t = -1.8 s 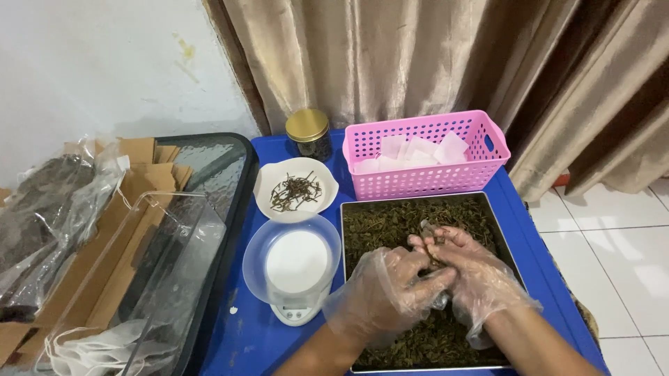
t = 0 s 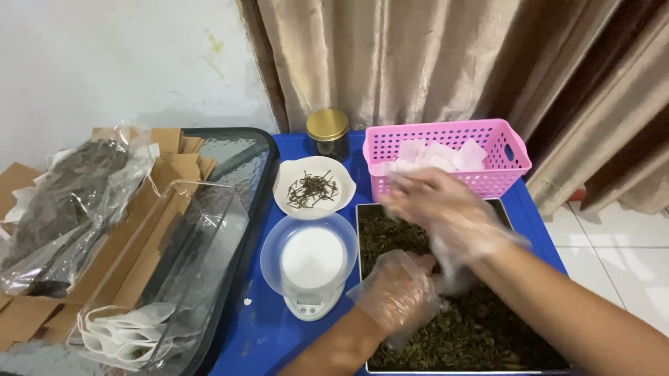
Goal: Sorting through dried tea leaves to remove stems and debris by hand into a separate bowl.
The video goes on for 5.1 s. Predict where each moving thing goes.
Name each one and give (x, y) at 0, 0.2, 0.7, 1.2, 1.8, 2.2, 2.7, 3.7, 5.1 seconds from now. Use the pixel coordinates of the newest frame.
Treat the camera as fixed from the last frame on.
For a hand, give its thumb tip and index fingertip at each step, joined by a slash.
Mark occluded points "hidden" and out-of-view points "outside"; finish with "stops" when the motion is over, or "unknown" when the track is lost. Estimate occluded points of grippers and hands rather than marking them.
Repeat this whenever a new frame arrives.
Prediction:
dried tea stem: (391, 185) (325, 169) (315, 159) hidden hidden hidden hidden hidden hidden
left hand: (399, 348)/(423, 301) (392, 346)/(430, 302) (432, 315)/(423, 307) (432, 306)/(425, 301) (424, 302)/(420, 297) (398, 326)/(412, 306) (390, 330)/(408, 316) (436, 313)/(412, 289) (425, 259)/(421, 243)
right hand: (390, 191)/(386, 183) (326, 177)/(323, 166) (319, 169)/(306, 164) (337, 170)/(322, 166) (300, 200)/(286, 201) (298, 213)/(292, 215) (310, 201)/(305, 207) (483, 268)/(473, 230) (438, 271)/(432, 250)

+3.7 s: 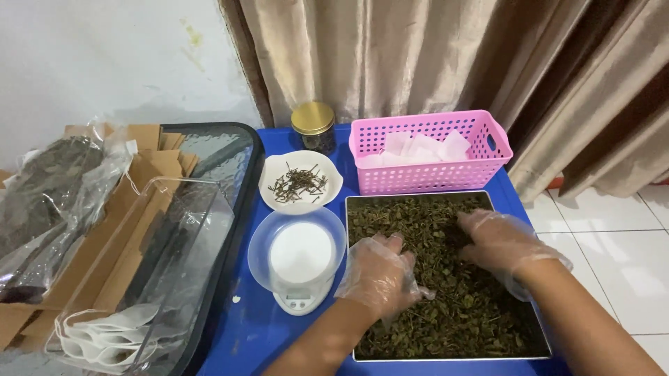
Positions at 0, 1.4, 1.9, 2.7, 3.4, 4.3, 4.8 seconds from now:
left hand: (423, 297)/(400, 275) (412, 246)/(408, 230) (406, 247)/(401, 229) (412, 243)/(412, 227) (412, 243)/(408, 229) (416, 249)/(406, 238) (416, 241)/(407, 229)
right hand: (467, 252)/(457, 215) (424, 257)/(419, 236) (430, 234)/(418, 227) (430, 242)/(426, 228) (428, 238)/(429, 225) (427, 248)/(422, 234) (431, 233)/(429, 225)

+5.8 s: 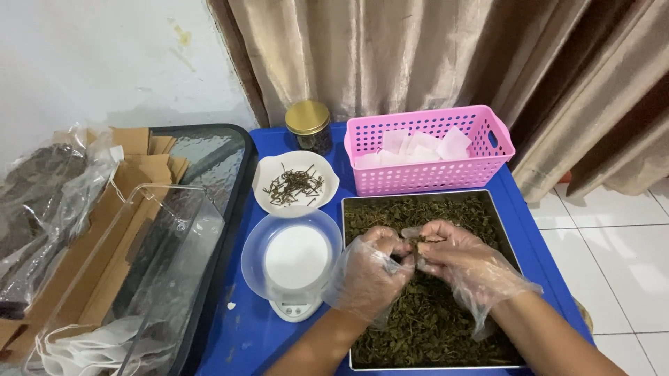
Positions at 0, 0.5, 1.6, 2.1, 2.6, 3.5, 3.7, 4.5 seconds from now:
dried tea stem with leaves: (417, 243) (426, 237) (427, 235) (432, 210) (272, 163) hidden hidden hidden
left hand: (412, 255)/(405, 253) (408, 246)/(407, 243) (405, 242)/(400, 243) (409, 259)/(409, 253) (404, 285)/(396, 295) (420, 290)/(403, 252) (411, 295)/(401, 263) (398, 253)/(391, 247)
right hand: (419, 254)/(421, 242) (420, 247)/(424, 238) (424, 244)/(427, 231) (427, 220)/(432, 210) (275, 166)/(271, 158) (439, 212)/(430, 206) (455, 222)/(438, 209) (439, 246)/(425, 234)

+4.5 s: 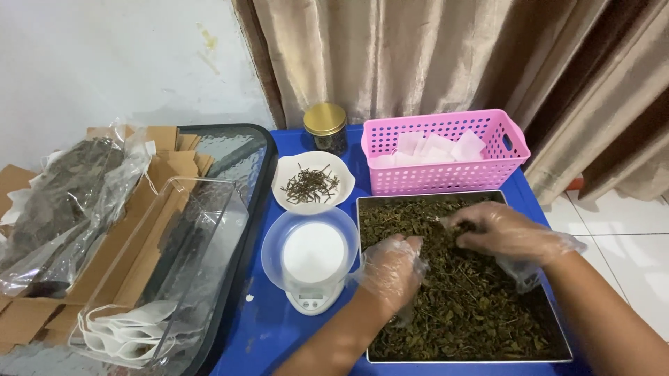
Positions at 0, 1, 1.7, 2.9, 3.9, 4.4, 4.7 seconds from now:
small bunch of leafy tea stems: hidden hidden (447, 236) hidden (433, 246) (445, 237) (443, 240)
left hand: (417, 248)/(410, 244) (446, 263)/(438, 250) (424, 265)/(430, 239) (393, 237)/(405, 230) (430, 255)/(428, 240) (400, 290)/(400, 275) (424, 255)/(416, 245)
right hand: (458, 242)/(444, 231) (455, 287)/(429, 269) (452, 243)/(446, 230) (442, 273)/(410, 236) (444, 249)/(435, 241) (448, 239)/(440, 229) (448, 242)/(438, 233)

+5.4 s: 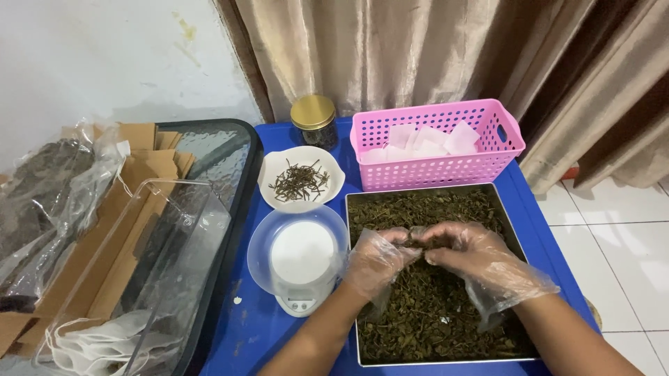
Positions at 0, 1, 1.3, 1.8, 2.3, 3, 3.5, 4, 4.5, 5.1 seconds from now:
small bunch of leafy tea stems: (424, 243) (428, 238) (423, 243) (428, 245) (425, 247) (439, 236) (449, 228) (432, 242) (431, 237) (424, 241)
left hand: (420, 256)/(417, 238) (417, 247)/(415, 233) (416, 246)/(415, 238) (418, 250)/(415, 231) (438, 259)/(425, 242) (401, 247)/(409, 247) (385, 311)/(394, 272) (416, 264)/(419, 240) (419, 252)/(410, 223) (417, 243)/(413, 229)
right hand: (431, 257)/(421, 241) (435, 240)/(430, 227) (431, 249)/(424, 236) (436, 246)/(431, 235) (431, 254)/(430, 237) (449, 228)/(442, 218) (450, 209)/(448, 216) (438, 240)/(432, 237) (434, 246)/(428, 237) (426, 259)/(423, 245)

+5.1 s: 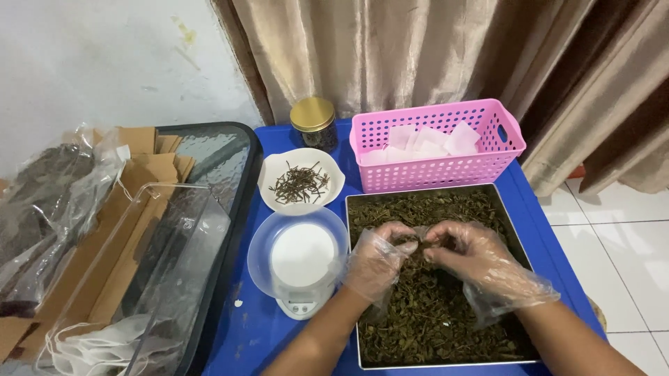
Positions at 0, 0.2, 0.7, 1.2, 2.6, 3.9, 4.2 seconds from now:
left hand: (417, 244)/(413, 230) (415, 242)/(416, 231) (405, 238)/(409, 226) (415, 250)/(409, 236) (416, 282)/(411, 271) (409, 261)/(414, 252) (403, 260)/(416, 255)
right hand: (426, 260)/(423, 246) (435, 244)/(429, 234) (436, 242)/(427, 232) (429, 256)/(422, 247) (444, 237)/(431, 229) (432, 257)/(422, 252) (432, 246)/(424, 237)

